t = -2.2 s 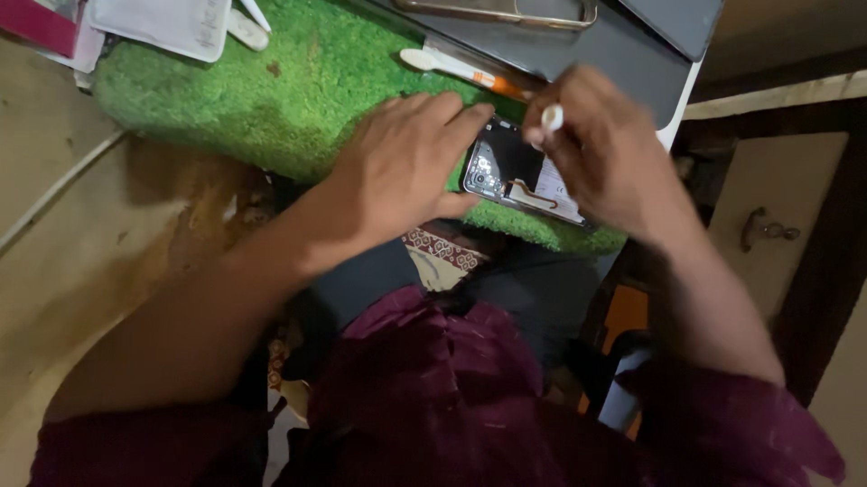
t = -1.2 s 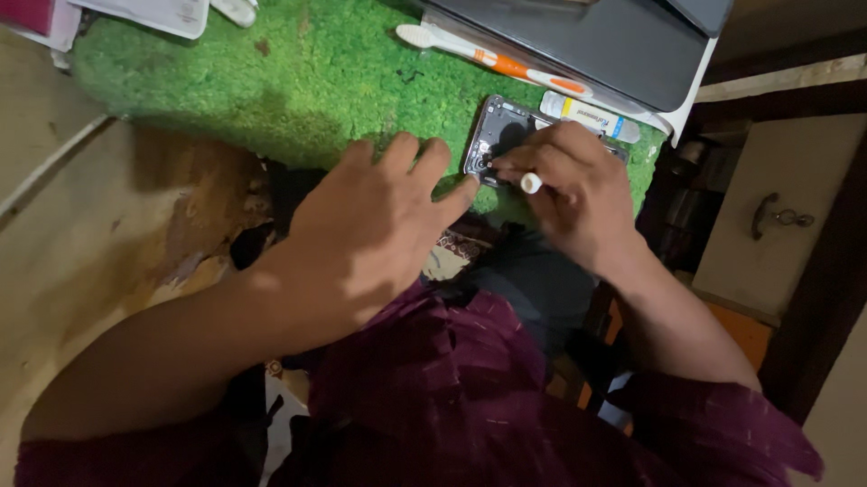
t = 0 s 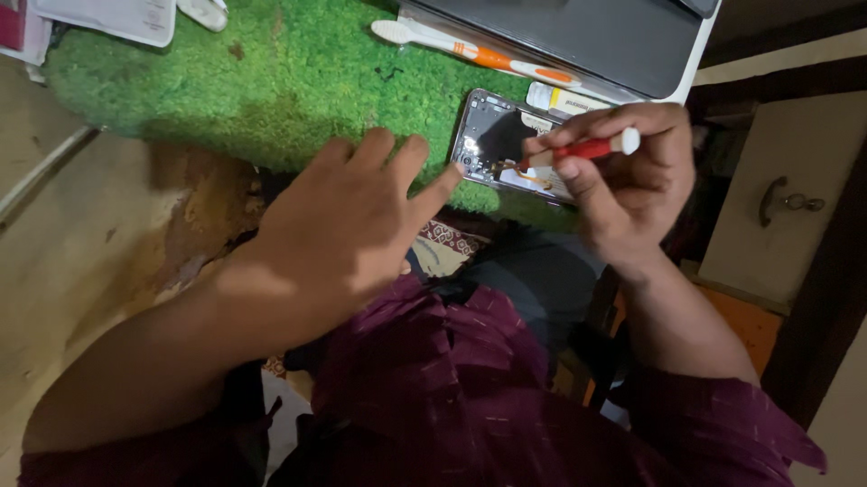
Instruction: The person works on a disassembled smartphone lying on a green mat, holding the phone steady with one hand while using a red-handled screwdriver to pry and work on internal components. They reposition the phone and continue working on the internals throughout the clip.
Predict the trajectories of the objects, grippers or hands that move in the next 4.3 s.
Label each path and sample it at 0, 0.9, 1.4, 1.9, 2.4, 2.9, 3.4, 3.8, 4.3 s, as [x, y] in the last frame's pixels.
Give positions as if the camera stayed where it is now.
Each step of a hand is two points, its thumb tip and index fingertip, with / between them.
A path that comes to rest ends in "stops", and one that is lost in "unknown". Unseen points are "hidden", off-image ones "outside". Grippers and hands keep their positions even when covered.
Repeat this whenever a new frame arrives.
red-handled screwdriver: [569, 152] [558, 153] [556, 155] [556, 153] [558, 152] [555, 153] [553, 140] [562, 146] [554, 152]
right hand: [567, 152]/[606, 126] [551, 160]/[587, 135] [549, 160]/[583, 135] [552, 158]/[587, 135] [554, 156]/[588, 131] [547, 159]/[580, 133] [549, 143]/[580, 118] [553, 152]/[587, 120] [546, 159]/[576, 127]

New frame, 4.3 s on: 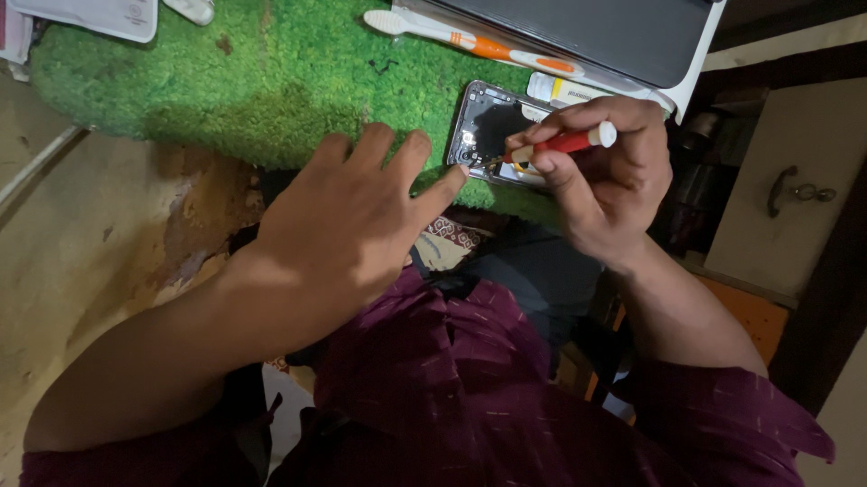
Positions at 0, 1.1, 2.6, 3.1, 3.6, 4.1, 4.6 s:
red-handled screwdriver: [555, 146] [498, 171] hidden hidden hidden [477, 151] [552, 109]
left hand: [389, 226]/[456, 164] [397, 219]/[448, 162] [399, 226]/[450, 159] [393, 232]/[444, 167] [401, 233]/[438, 151] [394, 230]/[436, 154] [407, 232]/[444, 148]
right hand: [547, 153]/[578, 120] [493, 167]/[485, 145] [520, 159]/[495, 151] unknown

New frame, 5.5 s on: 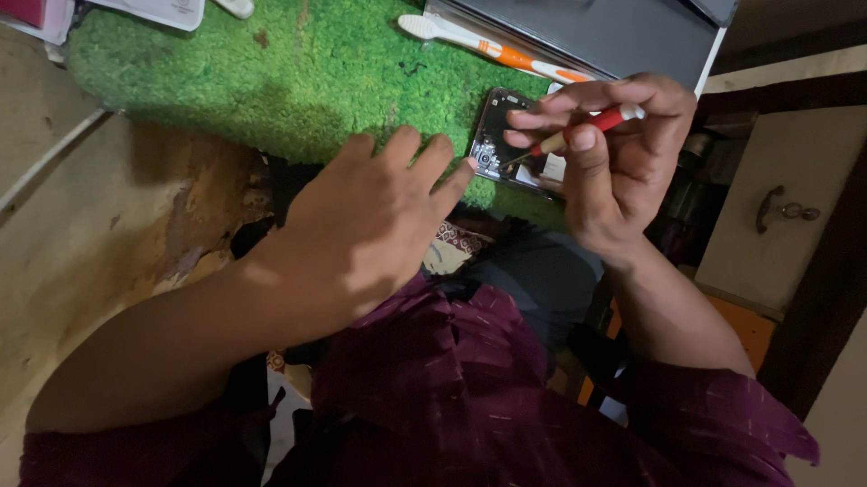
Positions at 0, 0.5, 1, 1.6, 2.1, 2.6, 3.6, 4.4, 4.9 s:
red-handled screwdriver: [580, 131] [555, 136] [550, 136] [542, 144] [541, 140] [541, 137] [531, 156] [512, 169] [526, 151]
left hand: [416, 213]/[464, 152] [416, 210]/[454, 160] [412, 218]/[457, 162] [409, 212]/[453, 163] [412, 214]/[455, 162] [408, 220]/[456, 168] [428, 223]/[456, 164] [447, 146]/[439, 145] [422, 120]/[423, 130]
right hand: [585, 126]/[615, 89] [566, 127]/[597, 96] [560, 128]/[591, 99] [550, 137]/[574, 105] [553, 134]/[578, 104] [551, 134]/[577, 100] [512, 157]/[528, 125] [500, 153]/[508, 125] [510, 141]/[516, 109]

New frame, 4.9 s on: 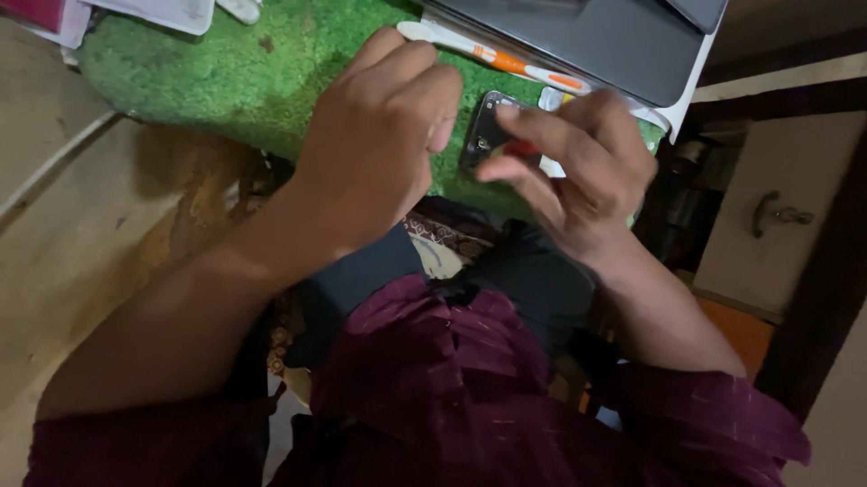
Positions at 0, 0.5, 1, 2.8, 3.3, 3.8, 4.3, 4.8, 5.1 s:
red-handled screwdriver: [520, 150] [508, 148] [504, 157] hidden [517, 151] [559, 130] [566, 93] stops
left hand: [420, 122]/[421, 131] [424, 123]/[425, 128] [417, 134]/[421, 134] [429, 115]/[438, 108] [414, 193]/[456, 136] [405, 192]/[457, 137] [413, 189]/[464, 144] stops
right hand: [505, 142]/[510, 110] [500, 162]/[496, 130] [478, 142]/[493, 124] [545, 0]/outside [492, 149]/[486, 129] [527, 118]/[514, 106] [572, 87]/[628, 34] [556, 96]/[600, 47] [562, 95]/[604, 39]

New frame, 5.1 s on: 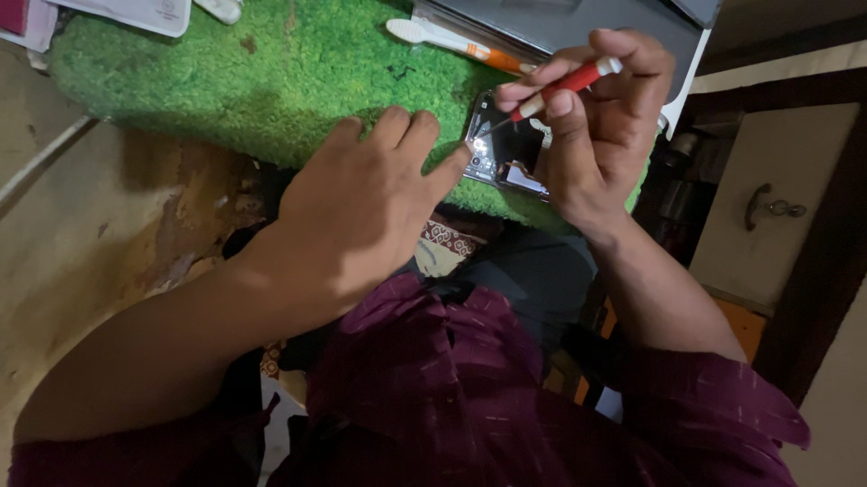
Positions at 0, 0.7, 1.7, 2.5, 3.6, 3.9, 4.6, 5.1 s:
red-handled screwdriver: [555, 92] [552, 93] [504, 138] [499, 141] [495, 145] [501, 137] [525, 127] [538, 122]
left hand: [406, 190]/[454, 146] [410, 189]/[455, 144] [414, 189]/[449, 144] [416, 187]/[455, 139] [401, 186]/[444, 146] [414, 176]/[460, 119] [412, 181]/[442, 126] [420, 170]/[491, 129]
right hand: [557, 94]/[600, 37] [555, 93]/[594, 49] [494, 147]/[505, 114] [480, 146]/[493, 116] [478, 146]/[502, 109] [498, 131]/[514, 97] unknown

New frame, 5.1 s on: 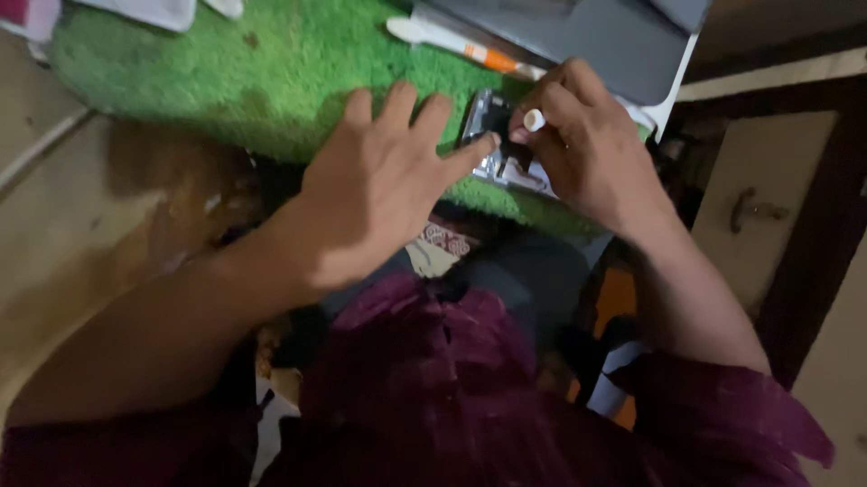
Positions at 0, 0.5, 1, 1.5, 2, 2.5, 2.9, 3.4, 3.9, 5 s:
red-handled screwdriver: [532, 122] [545, 136] [641, 96] [598, 107] [587, 108] [583, 106] [544, 131] [554, 107] [560, 129] [546, 130]
disassembled smartphone: [523, 146] [528, 148] [544, 146] [539, 142] [535, 143] [536, 142] [539, 144] [542, 149] [549, 147] [552, 147]
left hand: [417, 168]/[487, 128] [416, 170]/[481, 134] [419, 165]/[491, 133] [426, 167]/[487, 140] [427, 167]/[488, 138] [429, 168]/[488, 139] [438, 161]/[487, 136] [426, 196]/[466, 139] [424, 179]/[447, 124] [448, 124]/[412, 119]
right hand: [521, 129]/[525, 120] [543, 131]/[520, 122] [633, 98]/[687, 45] [591, 112]/[638, 66] [581, 112]/[623, 62] [575, 110]/[622, 60] [516, 137]/[560, 91] [526, 122]/[555, 80] [541, 118]/[552, 83] [525, 131]/[550, 91]

